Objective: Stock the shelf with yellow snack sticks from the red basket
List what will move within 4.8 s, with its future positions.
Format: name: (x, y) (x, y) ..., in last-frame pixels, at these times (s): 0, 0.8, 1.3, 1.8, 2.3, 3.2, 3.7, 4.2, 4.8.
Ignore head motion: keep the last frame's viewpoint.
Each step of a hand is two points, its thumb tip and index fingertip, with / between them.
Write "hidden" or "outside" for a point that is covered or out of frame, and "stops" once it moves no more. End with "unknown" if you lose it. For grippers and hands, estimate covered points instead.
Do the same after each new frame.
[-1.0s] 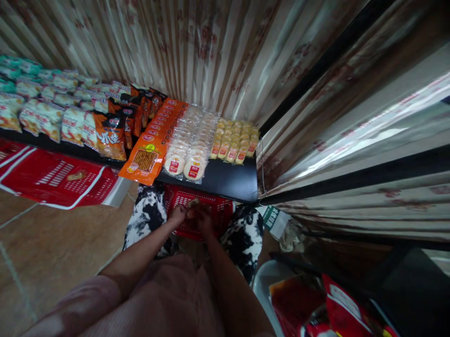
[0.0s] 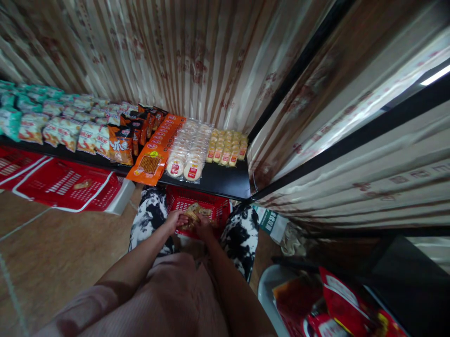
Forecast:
yellow snack stick packet: (191, 215) (192, 216) (193, 217) (196, 216) (198, 217) (203, 210) (206, 209) (213, 208) (226, 201)
left hand: (185, 212)/(186, 214) (184, 214)/(186, 216) (184, 215)/(186, 216) (188, 217)/(187, 216) (189, 215)/(186, 214) (195, 207)/(195, 203) (202, 203)/(201, 200) (213, 202)/(211, 199) (225, 193)/(220, 189)
right hand: (195, 222)/(193, 216) (196, 219)/(197, 214) (200, 217)/(198, 215) (204, 218)/(206, 214) (205, 218)/(206, 209) (212, 220)/(210, 209) (214, 217)/(211, 215) (211, 215)/(215, 207) (223, 204)/(226, 196)

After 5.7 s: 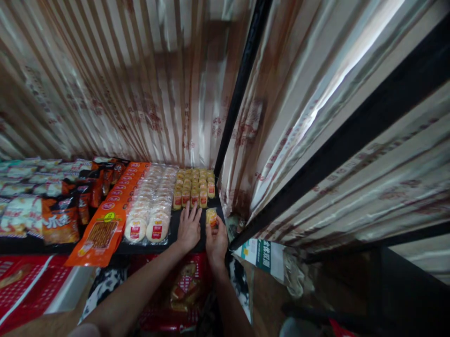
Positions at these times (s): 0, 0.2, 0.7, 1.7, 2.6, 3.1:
yellow snack stick packet: (212, 220) (213, 217) (215, 202) (212, 197) stops
left hand: (197, 225)/(203, 211) (202, 219)/(206, 204) (208, 211)/(208, 198) (209, 210)/(209, 199) (210, 211)/(211, 199) (209, 226)/(209, 212)
right hand: (210, 224)/(216, 217) (211, 220)/(218, 213) (211, 205)/(219, 199) (213, 201)/(212, 197) (213, 204)/(211, 197) (211, 218)/(206, 210)

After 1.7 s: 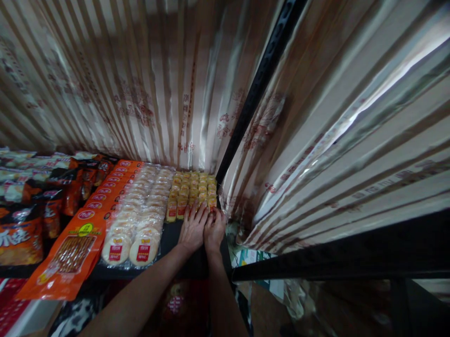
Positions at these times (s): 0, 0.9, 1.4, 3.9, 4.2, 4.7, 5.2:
left hand: (209, 224)/(209, 210) (209, 226)/(211, 211) (208, 246)/(209, 228) unknown
right hand: (214, 214)/(212, 208) (214, 217)/(211, 208) (211, 239)/(206, 227) unknown

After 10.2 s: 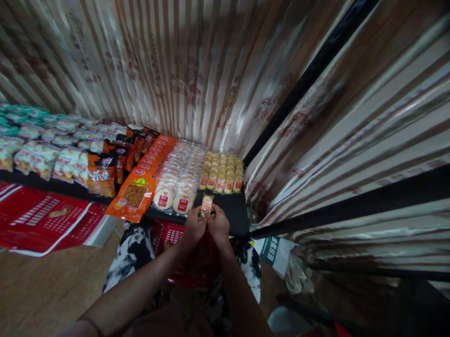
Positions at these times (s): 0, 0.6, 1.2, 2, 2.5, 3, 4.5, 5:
yellow snack stick packet: (207, 206) (205, 196) (203, 188) stops
left hand: (204, 218)/(205, 208) (206, 211)/(207, 202) (204, 204)/(205, 196) unknown
right hand: (208, 211)/(209, 207) (207, 203)/(208, 197) (204, 195)/(206, 191) (205, 196)/(206, 194) (213, 201)/(210, 197) (203, 238)/(196, 234) unknown

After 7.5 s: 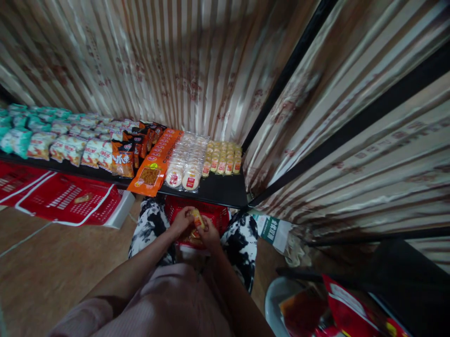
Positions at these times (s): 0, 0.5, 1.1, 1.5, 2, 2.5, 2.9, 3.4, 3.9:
yellow snack stick packet: (198, 219) (208, 218) (214, 203) (216, 190) (217, 180) (217, 173) (215, 170) stops
left hand: (192, 219)/(196, 210) (204, 214)/(204, 209) (207, 207)/(210, 203) (211, 195)/(214, 190) (216, 184)/(217, 181) (218, 179)/(217, 176) stops
right hand: (198, 227)/(200, 217) (205, 222)/(204, 218) (212, 210)/(214, 204) (216, 196)/(217, 190) (219, 185)/(219, 181) (219, 179)/(218, 174) stops

